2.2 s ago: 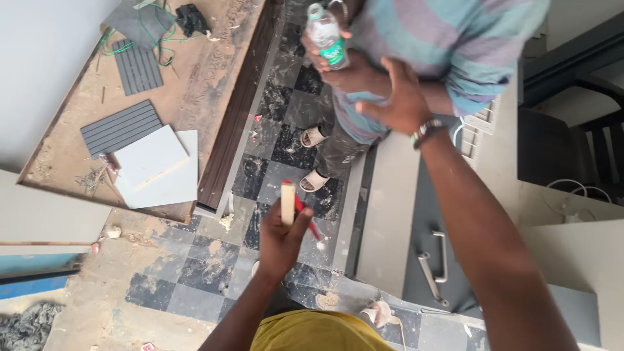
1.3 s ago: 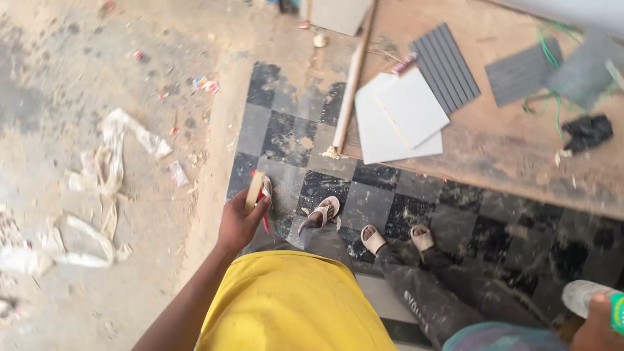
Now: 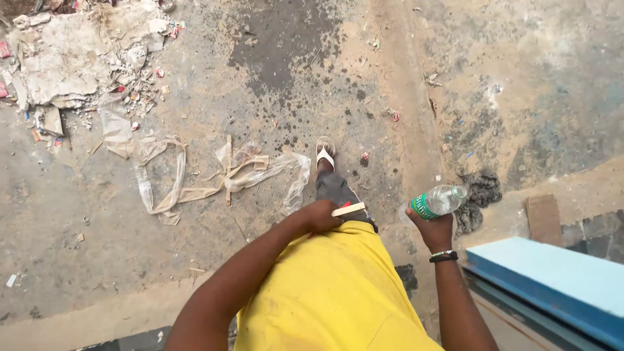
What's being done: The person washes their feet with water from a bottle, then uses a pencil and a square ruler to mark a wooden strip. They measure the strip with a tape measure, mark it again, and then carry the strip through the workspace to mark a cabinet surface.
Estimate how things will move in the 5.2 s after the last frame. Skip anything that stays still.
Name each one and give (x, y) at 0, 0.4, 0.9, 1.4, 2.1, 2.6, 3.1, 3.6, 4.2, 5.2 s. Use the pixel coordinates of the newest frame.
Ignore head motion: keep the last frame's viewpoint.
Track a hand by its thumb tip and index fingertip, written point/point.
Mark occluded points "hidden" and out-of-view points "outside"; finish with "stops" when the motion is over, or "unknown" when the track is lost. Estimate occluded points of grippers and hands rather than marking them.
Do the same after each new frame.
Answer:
clear water bottle with green label: (435, 203) (411, 13) outside outside outside outside outside outside outside (265, 22)
thin pale wooden strip: (341, 212) (337, 92) outside outside outside outside outside outside outside (253, 30)
red marking pen: (346, 205) (351, 81) outside outside outside outside outside outside outside (254, 30)
left hand: (342, 226)/(336, 224) (348, 90)/(345, 88) outside outside outside outside outside outside outside (248, 23)/(247, 37)
right hand: (406, 208)/(423, 198) (387, 27)/(400, 13) outside outside outside outside outside outside (263, 4)/outside (269, 23)/(271, 24)

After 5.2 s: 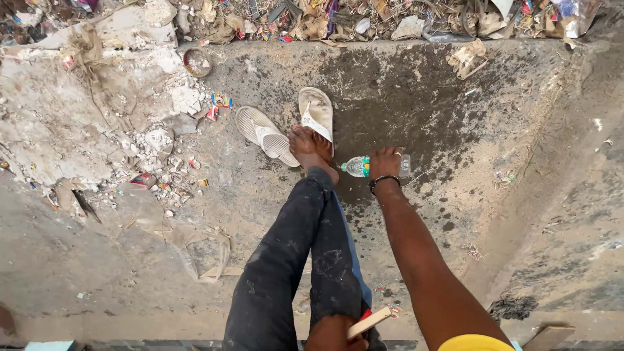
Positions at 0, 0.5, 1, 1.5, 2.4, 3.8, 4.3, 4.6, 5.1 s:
clear water bottle with green label: (372, 167) (374, 171) (372, 168) (376, 171) (325, 158) hidden outside outside outside
thin pale wooden strip: (365, 325) (372, 336) (348, 329) (344, 323) (156, 305) hidden hidden hidden outside
red marking pen: (366, 316) (373, 326) (351, 319) (346, 313) (166, 304) outside outside outside outside
left hand: (365, 348)/(355, 343) outside/(361, 346) (352, 346)/(346, 341) (350, 342)/(346, 332) (168, 282)/(182, 277) outside unknown
right hand: (377, 162)/(379, 155) (382, 161)/(381, 158) (383, 165)/(381, 160) (379, 164)/(379, 158) (338, 169)/(338, 146) unknown

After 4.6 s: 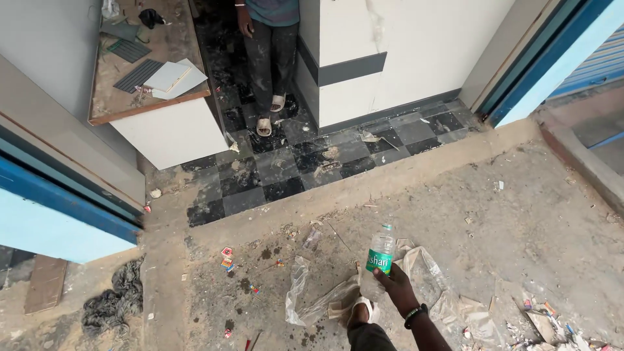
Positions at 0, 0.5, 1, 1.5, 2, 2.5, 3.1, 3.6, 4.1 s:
clear water bottle with green label: (379, 259) (334, 126) (313, 73) (285, 34) (225, 17) stops
thin pale wooden strip: hidden (315, 152) (304, 84) (273, 32) (288, 15) outside outside outside (244, 13)
red marking pen: (322, 257) (314, 145) (303, 81) (273, 29) (287, 12) outside outside outside outside
right hand: (377, 271)/(376, 268) (331, 110)/(333, 106) (299, 48)/(301, 43) (274, 3)/outside outside outside outside outside outside

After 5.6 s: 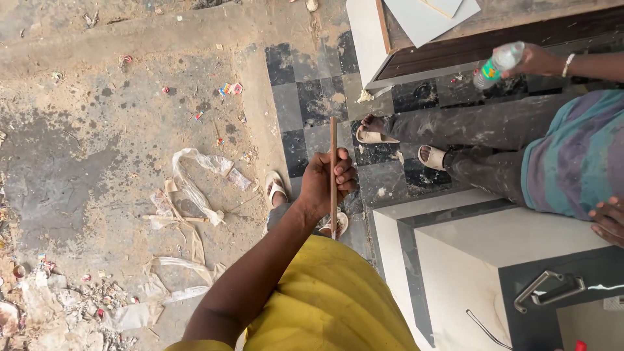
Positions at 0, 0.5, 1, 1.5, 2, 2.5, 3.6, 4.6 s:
thin pale wooden strip: (333, 178) (249, 140) (143, 83) outside outside outside outside outside
red marking pen: hidden (420, 173) (145, 37) outside outside outside outside outside
white and blue tape measure: hidden (390, 200) (143, 61) outside outside outside outside outside
left hand: (332, 155)/(341, 157) (249, 117)/(252, 130) (139, 63)/(144, 63) outside outside outside outside outside

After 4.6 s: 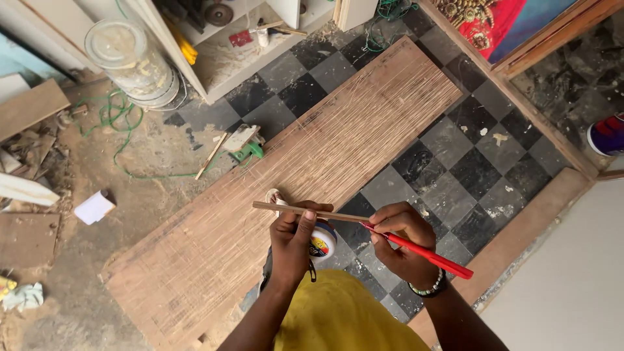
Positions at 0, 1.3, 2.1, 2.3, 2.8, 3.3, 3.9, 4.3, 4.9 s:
thin pale wooden strip: (312, 213) (337, 26) (329, 27) (333, 31) (341, 23) (343, 31) (342, 36) (341, 32) (371, 53)
red marking pen: (419, 251) (434, 31) (424, 34) (434, 22) (429, 40) (420, 5) (413, 13) (411, 16) (433, 59)
white and blue tape measure: (320, 243) (353, 49) (345, 50) (341, 52) (329, 51) (348, 47) (348, 53) (350, 51) (360, 56)
left hand: (312, 211)/(322, 209) (341, 21)/(347, 24) (333, 22)/(340, 25) (330, 24)/(335, 27) (318, 26)/(323, 26) (341, 31)/(347, 30) (341, 36)/(348, 36) (343, 32)/(349, 33) (353, 32)/(358, 38)
right hand: (371, 232)/(380, 228) (390, 29)/(399, 20) (382, 33)/(389, 25) (395, 10)/(392, 2) (391, 24)/(394, 13) (374, 10)/(382, 4) (367, 16)/(376, 12) (368, 19)/(377, 15) (400, 62)/(386, 83)

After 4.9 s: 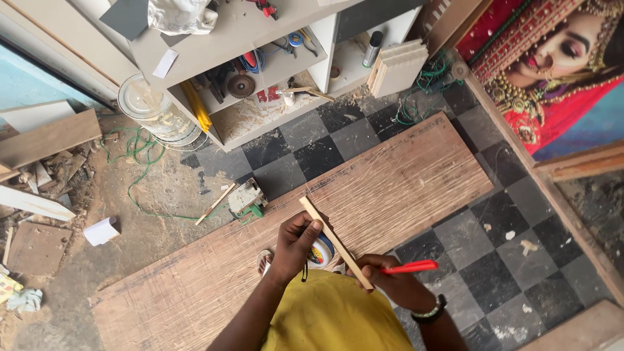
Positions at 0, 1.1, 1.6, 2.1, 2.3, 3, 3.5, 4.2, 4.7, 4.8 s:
thin pale wooden strip: (336, 244) (285, 108) (243, 76) (221, 100) (203, 103) (164, 50) (167, 34) (118, 67) (157, 65) (155, 57)
red marking pen: (406, 268) (343, 116) (299, 46) outside outside outside outside outside outside outside
white and blue tape measure: (320, 252) (288, 132) (261, 89) (242, 105) (223, 107) (187, 51) (184, 29) hidden hidden hidden
crumpled white cloth: (182, 16) (182, 16) (182, 16) outside outside outside outside outside hidden hidden
long dark gray laminate panel: (129, 18) (129, 18) (129, 18) (129, 18) (129, 18) outside outside outside stops
left hand: (318, 223)/(326, 225) (287, 108)/(293, 109) (245, 72)/(250, 75) (220, 98)/(222, 99) (202, 102)/(205, 102) (163, 46)/(164, 49) (166, 27)/(168, 31) (120, 60)/(115, 63) (157, 73)/(154, 71) (155, 67)/(150, 62)
right hand: (365, 266)/(351, 273) (310, 122)/(313, 133) (277, 45)/(276, 57) outside outside outside/(169, 3) outside outside outside outside

